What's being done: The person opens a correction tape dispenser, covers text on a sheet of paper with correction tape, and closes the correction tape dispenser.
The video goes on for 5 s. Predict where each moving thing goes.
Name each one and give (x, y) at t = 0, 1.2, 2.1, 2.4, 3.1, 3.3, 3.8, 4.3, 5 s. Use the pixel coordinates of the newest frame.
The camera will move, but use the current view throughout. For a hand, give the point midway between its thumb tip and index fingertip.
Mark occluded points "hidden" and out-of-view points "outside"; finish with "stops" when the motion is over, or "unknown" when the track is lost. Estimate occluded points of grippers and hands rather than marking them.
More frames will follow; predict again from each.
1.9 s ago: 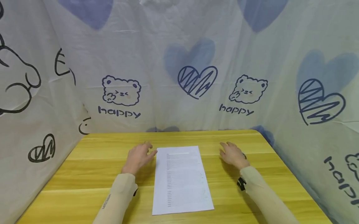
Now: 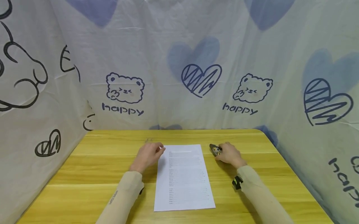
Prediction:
correction tape dispenser: (217, 151) (194, 152) (189, 150) (187, 152) (189, 158) (188, 154) (190, 150) (192, 146) (187, 148)
small dark dispenser cap: (212, 147) (186, 150) (178, 148) (176, 150) (178, 157) (177, 153) (175, 152) (170, 151) hidden
left hand: (164, 147) (174, 148) (180, 148) (181, 150) (181, 156) (181, 153) (179, 151) (175, 150) (167, 149)
right hand: (214, 150) (190, 153) (182, 149) (181, 152) (181, 158) (183, 154) (185, 149) (186, 145) (184, 150)

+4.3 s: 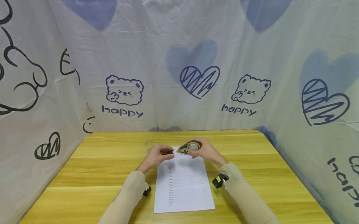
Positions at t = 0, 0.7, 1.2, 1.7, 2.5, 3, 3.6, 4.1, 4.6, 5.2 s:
correction tape dispenser: (190, 147) (186, 149) (184, 153) stops
left hand: (174, 151) (167, 151) (169, 158) stops
right hand: (185, 147) (183, 152) (181, 154) stops

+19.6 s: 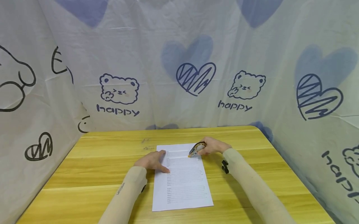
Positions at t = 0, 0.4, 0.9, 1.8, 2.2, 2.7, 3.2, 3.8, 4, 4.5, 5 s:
correction tape dispenser: (197, 148) (199, 148) (199, 149) (201, 146) (200, 146) (197, 145) (196, 145) (192, 145) (190, 145) (188, 148) (188, 148)
small dark dispenser cap: hidden hidden hidden hidden hidden (155, 148) (159, 149) (165, 148) (168, 149) (174, 151) (176, 150)
left hand: (167, 158) (168, 159) (168, 159) (164, 151) (158, 150) (161, 145) (165, 144) (170, 146) (173, 149) (177, 152) (178, 151)
right hand: (197, 151) (198, 151) (199, 151) (199, 150) (199, 149) (194, 148) (192, 146) (188, 145) (186, 146) (184, 148) (183, 148)

